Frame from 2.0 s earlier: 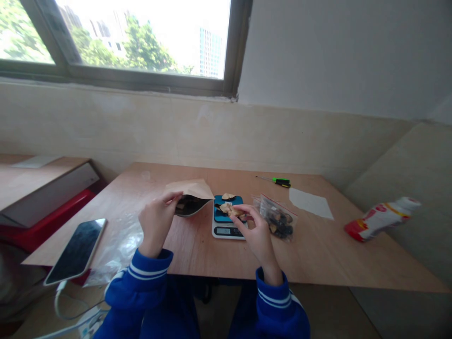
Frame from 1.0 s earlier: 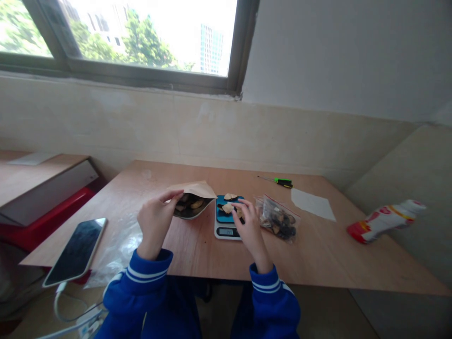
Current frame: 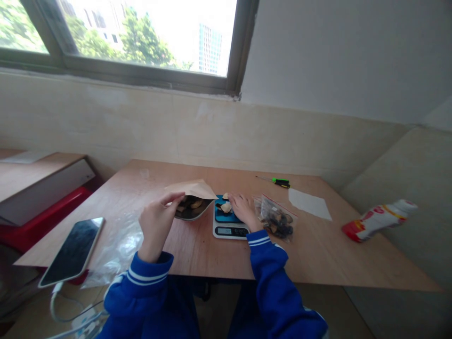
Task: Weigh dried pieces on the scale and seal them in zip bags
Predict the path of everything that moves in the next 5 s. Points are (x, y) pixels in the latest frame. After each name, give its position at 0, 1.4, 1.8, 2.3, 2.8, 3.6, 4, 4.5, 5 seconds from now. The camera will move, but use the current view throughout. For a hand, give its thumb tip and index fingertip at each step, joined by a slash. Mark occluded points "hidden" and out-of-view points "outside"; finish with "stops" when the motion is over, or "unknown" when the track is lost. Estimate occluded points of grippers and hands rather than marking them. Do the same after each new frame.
right hand: (230, 197)/(226, 196) (237, 212)/(241, 200) (197, 217)/(190, 205) (190, 211)/(186, 206) (187, 208)/(184, 207) (244, 207)/(242, 204) (251, 216)/(249, 216) (251, 211)/(244, 208) (238, 206)/(231, 207)

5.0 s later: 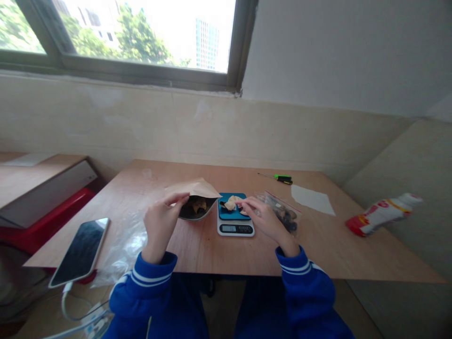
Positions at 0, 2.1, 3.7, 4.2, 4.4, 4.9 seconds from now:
right hand: (243, 204)/(236, 205) (196, 227)/(192, 224) unknown

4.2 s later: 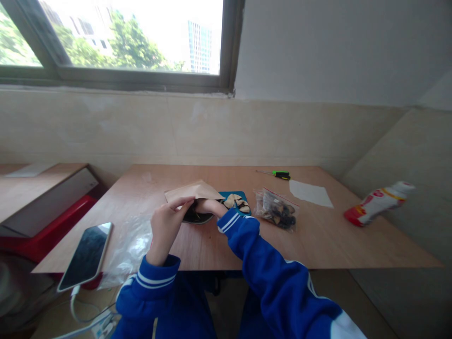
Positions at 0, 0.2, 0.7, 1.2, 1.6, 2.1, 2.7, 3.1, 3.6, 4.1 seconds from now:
brown kraft paper pouch: (194, 195) (194, 195) (194, 194) (194, 196) (190, 190) (185, 190) stops
clear zip bag with red seal: hidden hidden hidden hidden hidden hidden (135, 246) (135, 246) (138, 242) (159, 228)
left hand: (190, 201)/(192, 198) (190, 202)/(191, 199) (185, 197)/(186, 195) (184, 194)/(183, 192) (184, 200)/(184, 198) (173, 210)/(176, 208) (156, 233)/(160, 229) (158, 243)/(155, 237) (155, 237)/(155, 237) (186, 222)/(179, 227)

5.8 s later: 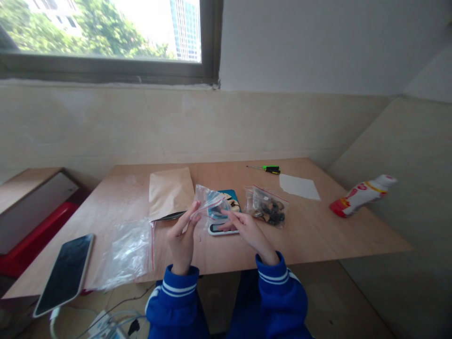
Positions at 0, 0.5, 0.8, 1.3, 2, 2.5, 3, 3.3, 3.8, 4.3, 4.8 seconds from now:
clear zip bag with red seal: (211, 209) (195, 215) (195, 215) (193, 216) stops
bunch of dried peel pieces: (225, 203) (225, 204) (227, 201) (220, 203) (221, 200) (219, 189) (199, 218) (198, 218) (194, 219) stops
left hand: (197, 217)/(195, 204) (190, 219)/(186, 208) (191, 219)/(187, 208) (190, 218)/(187, 209) (183, 219)/(183, 211) (188, 218)/(186, 211) (186, 219)/(187, 211) (182, 219)/(185, 211) stops
right hand: (228, 210)/(219, 210) (233, 212)/(233, 202) (234, 205)/(237, 195) (225, 197)/(222, 189) (220, 197)/(222, 196) (222, 191)/(225, 190) (227, 197)/(222, 192) (228, 199)/(226, 194) (217, 195)/(213, 190) (218, 211)/(220, 208) (219, 191)/(220, 188)

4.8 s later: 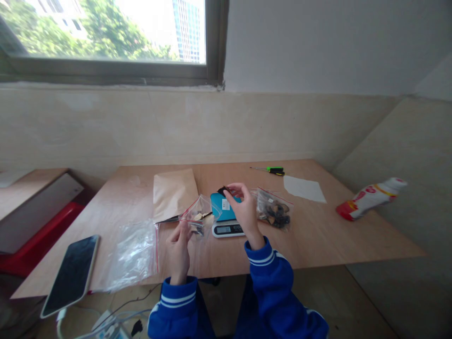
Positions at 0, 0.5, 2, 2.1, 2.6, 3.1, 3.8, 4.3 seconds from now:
clear zip bag with red seal: (196, 220) (203, 232) (224, 233) (225, 233) (226, 236) (228, 236) stops
bunch of dried peel pieces: (197, 221) (208, 233) (225, 236) (225, 236) (226, 239) (228, 240) stops
left hand: (186, 220)/(188, 213) (183, 220)/(196, 212) (199, 228)/(202, 229) (198, 228)/(202, 229) (199, 227)/(201, 231) (205, 229)/(205, 229) (209, 230)/(208, 230) (212, 230)/(212, 229)
right hand: (224, 193)/(225, 190) (228, 206)/(221, 197) (252, 218)/(243, 218) (252, 218)/(244, 220) (255, 221)/(247, 225) (255, 222)/(247, 222) (255, 223)/(249, 225) (246, 226)/(243, 227)

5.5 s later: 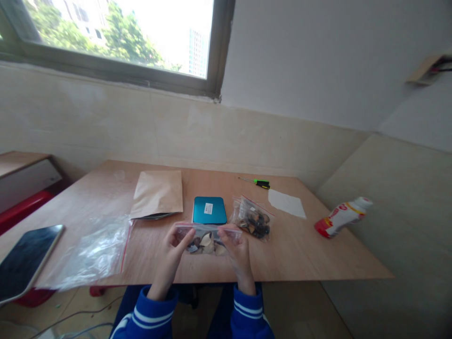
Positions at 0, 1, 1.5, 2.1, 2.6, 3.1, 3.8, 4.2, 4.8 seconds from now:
clear zip bag with red seal: (206, 240) (202, 241) (202, 241) (199, 244) (195, 242) (190, 241) (190, 240) (195, 235) (238, 217)
bunch of dried peel pieces: (206, 244) (204, 242) (204, 242) (202, 246) (195, 244) (189, 244) (188, 245) (195, 239) (235, 224)
left hand: (194, 230)/(193, 227) (196, 235)/(194, 237) (199, 235)/(196, 235) (200, 239)/(199, 238) (184, 233)/(188, 235) (164, 228)/(175, 233) (160, 224)/(168, 220) (162, 222)/(170, 219) (172, 224)/(180, 213)
right hand: (220, 230)/(218, 233) (210, 232)/(209, 233) (212, 230)/(209, 234) (213, 232)/(204, 240) (208, 230)/(202, 235) (211, 232)/(207, 235) (215, 231)/(208, 230) (210, 238)/(214, 221) (252, 228)/(253, 226)

